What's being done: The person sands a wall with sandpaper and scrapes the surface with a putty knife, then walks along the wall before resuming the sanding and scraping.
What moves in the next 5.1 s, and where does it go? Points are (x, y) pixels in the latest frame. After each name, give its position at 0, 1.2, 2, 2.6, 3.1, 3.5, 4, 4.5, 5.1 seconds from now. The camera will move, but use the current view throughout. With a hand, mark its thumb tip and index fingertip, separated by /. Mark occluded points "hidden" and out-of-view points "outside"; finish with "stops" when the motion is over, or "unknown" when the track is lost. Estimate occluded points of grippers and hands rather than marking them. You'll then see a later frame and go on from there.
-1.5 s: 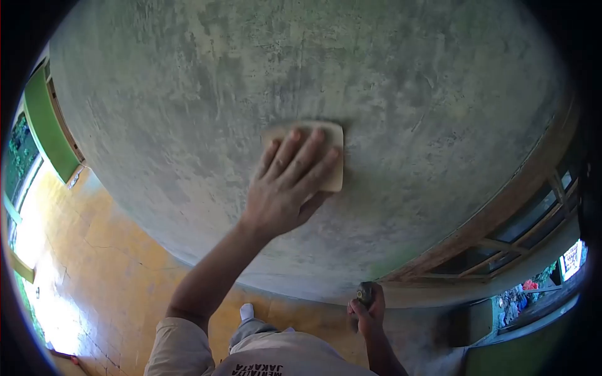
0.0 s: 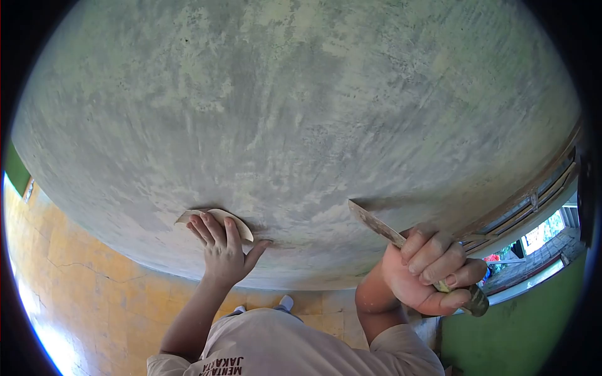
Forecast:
putty knife with dark green handle: (414, 252) (420, 257) (441, 272) (427, 280) (423, 268) (426, 268) (437, 268) (437, 272) (433, 280)
right hand: (461, 305)/(450, 279) (444, 293)/(448, 279) (468, 333)/(471, 307) (451, 328)/(456, 310) (451, 329)/(461, 310) (442, 298)/(446, 286) (458, 311)/(456, 295) (456, 319)/(465, 299) (440, 309)/(450, 293)

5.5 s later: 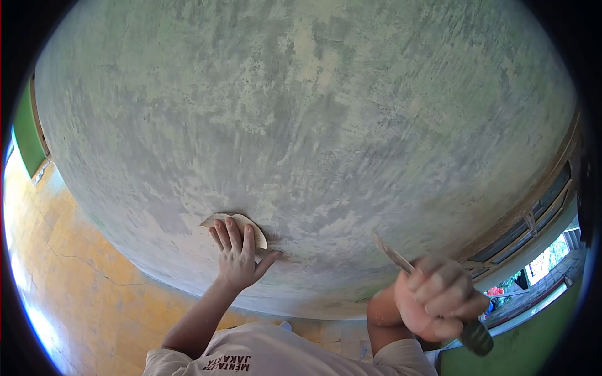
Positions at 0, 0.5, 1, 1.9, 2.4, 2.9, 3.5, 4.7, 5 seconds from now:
putty knife with dark green handle: (421, 280) (409, 258) (416, 278) (422, 275) (402, 255) (396, 261) (413, 259) (433, 270) (436, 286)
right hand: (442, 317)/(444, 301) (414, 285)/(423, 275) (417, 312)/(428, 299) (414, 323)/(435, 294) (385, 297)/(410, 269) (399, 302)/(409, 281) (433, 299)/(432, 280) (433, 291)/(442, 286) (429, 321)/(439, 302)

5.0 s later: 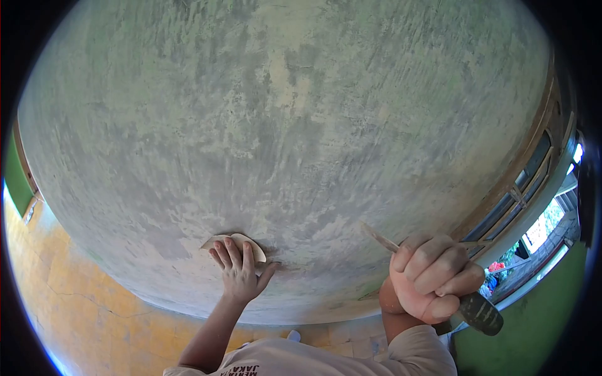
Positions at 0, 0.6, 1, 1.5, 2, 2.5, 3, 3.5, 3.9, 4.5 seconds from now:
beige sandpaper sheet: (234, 248) (232, 255) (292, 209) (245, 263) (169, 224) (170, 225) (172, 224) (174, 224) (174, 223) hidden
putty knife with dark green handle: (421, 268) (357, 371) (340, 370) (323, 369) (294, 353) (287, 333) (311, 305) (316, 294) (319, 285) (314, 289)
left hand: (273, 264)/(245, 241) (259, 277)/(239, 248) (326, 252)/(307, 206) (255, 285)/(252, 256) (204, 248)/(174, 213) (205, 247)/(175, 216) (207, 244)/(177, 215) stops
right hand: (420, 297)/(428, 281) (343, 366)/(347, 361) (345, 363)/(343, 368) outside (289, 371)/(292, 359) (280, 348)/(284, 336) (303, 323)/(314, 303) (309, 313)/(322, 291) (312, 307)/(325, 285) (305, 307)/(319, 285)

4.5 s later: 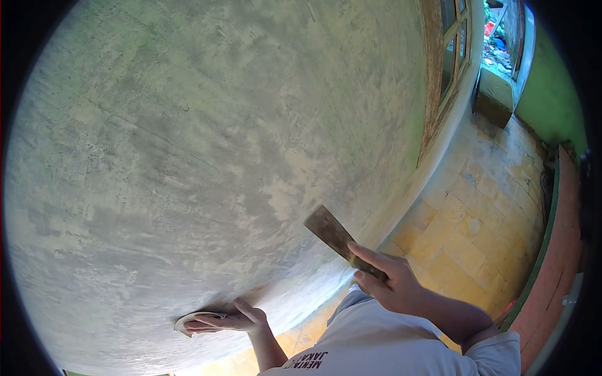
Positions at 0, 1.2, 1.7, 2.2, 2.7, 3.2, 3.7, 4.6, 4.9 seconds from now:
putty knife with dark green handle: (350, 250) (335, 257) (344, 246) (350, 243) (352, 239) (347, 239) (351, 249) (364, 231) (358, 231)
right hand: (359, 275)/(352, 241) (350, 284)/(340, 247) (357, 274)/(351, 238) (362, 272)/(355, 235) (365, 273)/(357, 235) (361, 270)/(353, 234) (363, 277)/(356, 239) (371, 261)/(364, 225) (371, 259)/(360, 224)

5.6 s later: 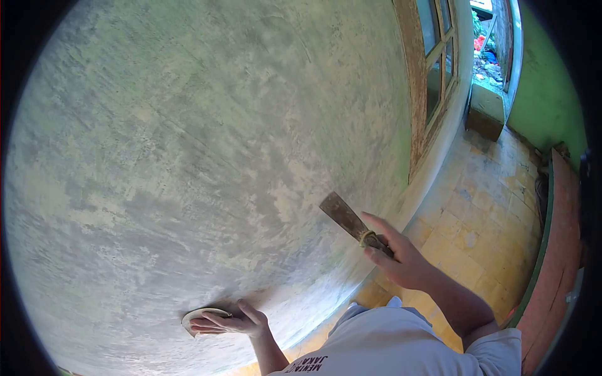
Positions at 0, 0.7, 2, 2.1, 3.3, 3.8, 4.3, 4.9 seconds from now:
putty knife with dark green handle: (360, 231) (426, 231) (370, 183) (376, 170) (353, 158) (394, 157) (350, 163) (348, 156)
right hand: (372, 254)/(363, 225) (427, 232)/(433, 208) (438, 178)/(410, 165) (471, 182)/(431, 162) (440, 142)/(416, 138) (483, 150)/(457, 146) (403, 154)/(406, 152) (413, 145)/(411, 147)

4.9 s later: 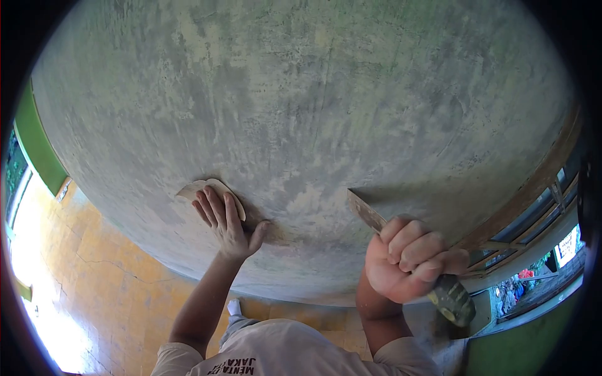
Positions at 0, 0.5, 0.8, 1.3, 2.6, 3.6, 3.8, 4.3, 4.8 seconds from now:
putty knife with dark green handle: (401, 244) (422, 275) (427, 278) (410, 257) (404, 257) (416, 281) (399, 253) (405, 274) (408, 273)
right hand: (437, 287)/(431, 284) (445, 305)/(444, 301) (445, 299)/(445, 298) (439, 271)/(431, 267) (435, 291)/(429, 282) (444, 324)/(440, 311) (425, 272)/(417, 270) (429, 309)/(431, 312) (434, 312)/(430, 308)

